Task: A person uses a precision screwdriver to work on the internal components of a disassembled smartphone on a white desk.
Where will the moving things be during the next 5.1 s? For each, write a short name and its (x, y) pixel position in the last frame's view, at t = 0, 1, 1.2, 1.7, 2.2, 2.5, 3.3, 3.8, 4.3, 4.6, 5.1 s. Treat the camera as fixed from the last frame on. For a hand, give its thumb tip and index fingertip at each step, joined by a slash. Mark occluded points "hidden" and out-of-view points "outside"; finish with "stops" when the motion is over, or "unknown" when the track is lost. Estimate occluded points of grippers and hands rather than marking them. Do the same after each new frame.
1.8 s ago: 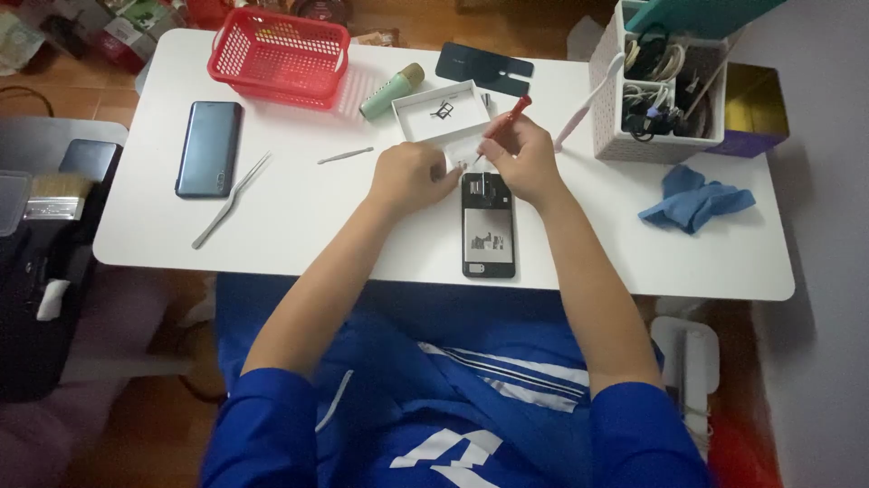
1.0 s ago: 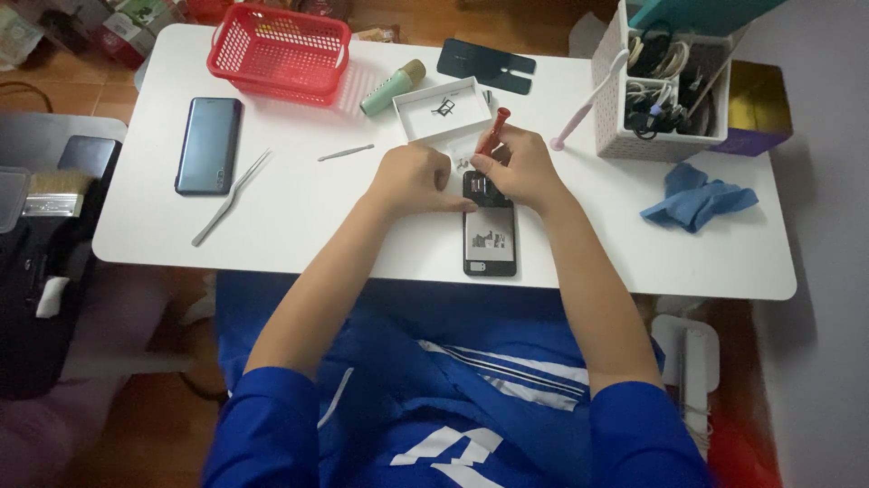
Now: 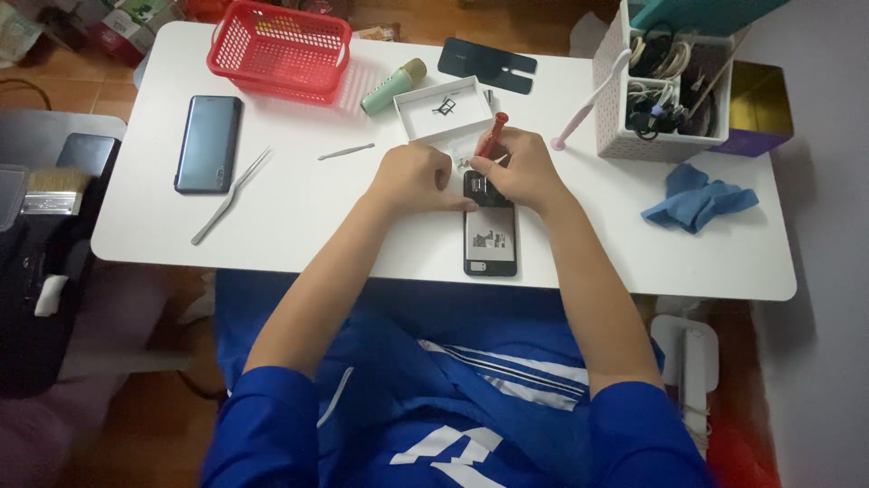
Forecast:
right hand: (465, 161)/(478, 158) (466, 160)/(478, 157) (466, 162)/(476, 158) (466, 167)/(486, 82) (477, 147)/(475, 103) (475, 141)/(471, 106) (472, 140)/(471, 109) (466, 147)/(469, 109) (468, 145)/(465, 107) (467, 150)/(473, 110) (466, 147)/(475, 110)

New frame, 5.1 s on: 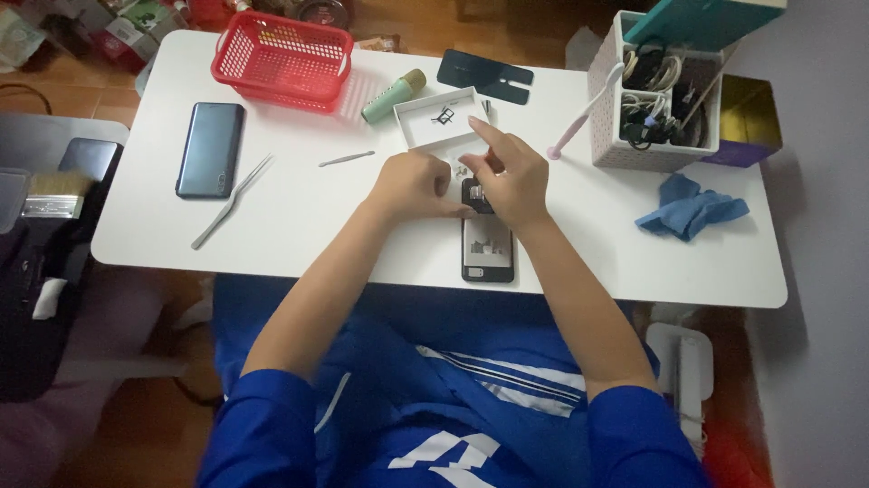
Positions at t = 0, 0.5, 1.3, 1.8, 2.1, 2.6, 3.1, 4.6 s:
right hand: (465, 154)/(474, 118) (464, 155)/(474, 117) (484, 148)/(475, 108) (480, 151)/(470, 108) (472, 153)/(478, 114) (469, 157)/(460, 121) (466, 156)/(463, 125) (482, 139)/(491, 124)

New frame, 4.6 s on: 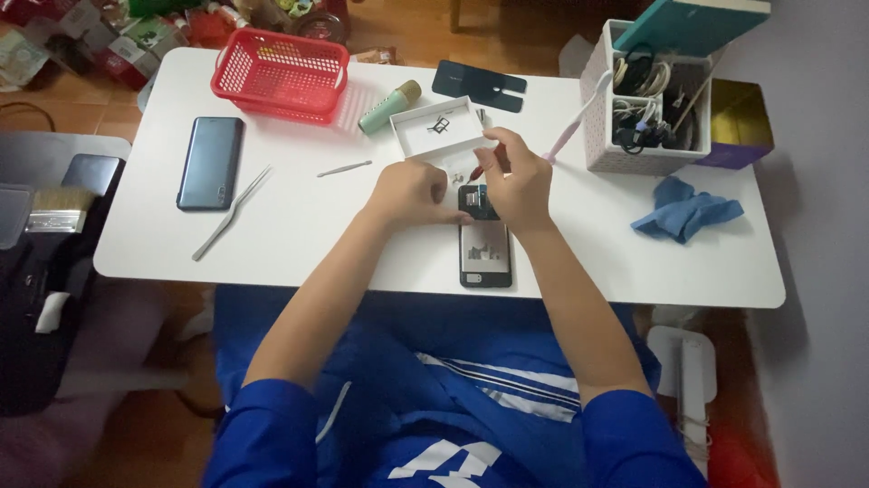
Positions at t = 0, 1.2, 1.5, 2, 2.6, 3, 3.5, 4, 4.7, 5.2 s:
right hand: (476, 148)/(484, 133) (503, 133)/(505, 126) (515, 138)/(511, 127) (509, 144)/(504, 137) (504, 144)/(501, 138) (505, 144)/(501, 139) (505, 144)/(502, 139) (504, 144)/(501, 139) (506, 143)/(503, 138) (503, 140)/(501, 130)

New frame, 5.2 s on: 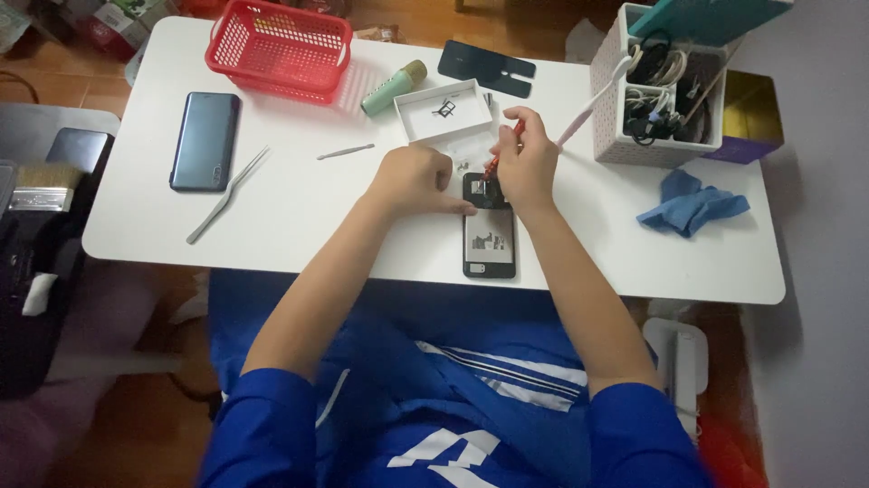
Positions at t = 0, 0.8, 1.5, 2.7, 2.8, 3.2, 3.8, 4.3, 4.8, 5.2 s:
red precision screwdriver: (501, 153) (491, 159) (490, 160) stops
right hand: (511, 125)/(509, 114) (489, 133)/(490, 117) (487, 135)/(488, 118) (482, 137)/(485, 120) (478, 139)/(480, 119) (471, 148)/(472, 127) (478, 147)/(471, 117) (484, 148)/(481, 106) (481, 149)/(475, 112) (493, 142)/(473, 114)

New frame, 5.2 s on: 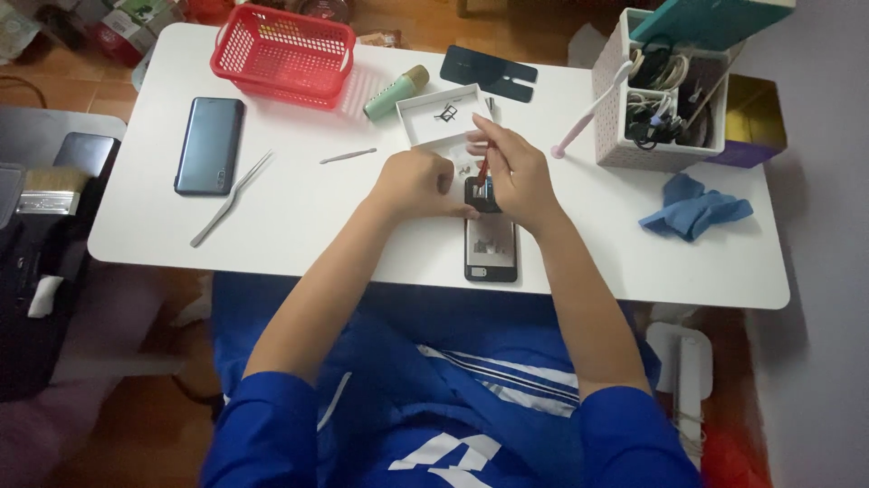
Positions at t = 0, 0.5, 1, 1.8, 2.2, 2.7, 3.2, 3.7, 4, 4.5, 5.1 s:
red precision screwdriver: (486, 160) (485, 160) (488, 151) (490, 150) (488, 152) (495, 147) (497, 147) (502, 146) stops
right hand: (494, 147)/(474, 119) (486, 150)/(471, 121) (480, 152)/(476, 118) (480, 143)/(493, 130) (477, 144)/(489, 133) (500, 130)/(514, 117) (506, 126)/(517, 114) (518, 124)/(526, 115) (518, 136)/(522, 121) stops

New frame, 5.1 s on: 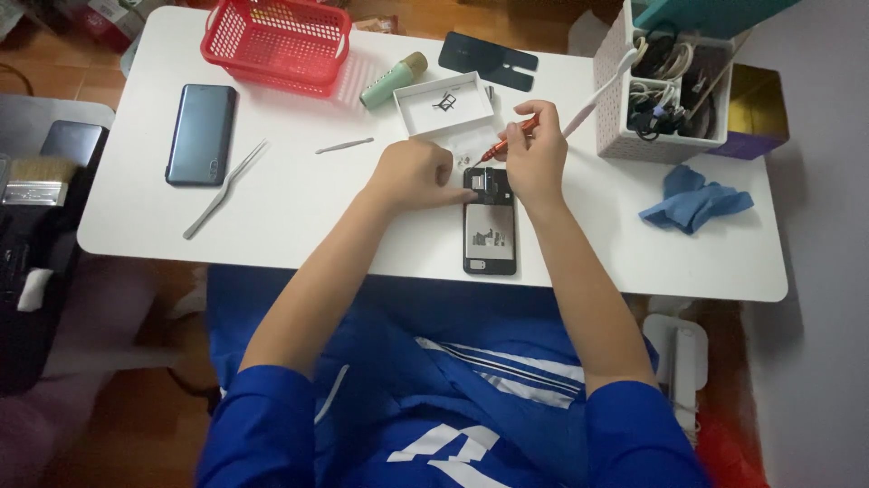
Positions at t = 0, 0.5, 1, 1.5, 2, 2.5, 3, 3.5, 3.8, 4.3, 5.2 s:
red precision screwdriver: (504, 141) (503, 142) (502, 143) (503, 142) (500, 142) (496, 143) (487, 146) stops
left hand: (470, 195)/(443, 183) (463, 162)/(447, 178) (461, 165)/(447, 178) (456, 161)/(446, 178) (457, 170)/(448, 178) stops
right hand: (514, 125)/(518, 110) (514, 123)/(518, 110) (514, 123)/(518, 110) (517, 121)/(521, 108) (509, 119)/(513, 106) (505, 122)/(506, 106) (495, 132)/(489, 101) (499, 129)/(493, 101) (498, 128)/(492, 100) (497, 129)/(492, 101) (482, 135)/(482, 105)

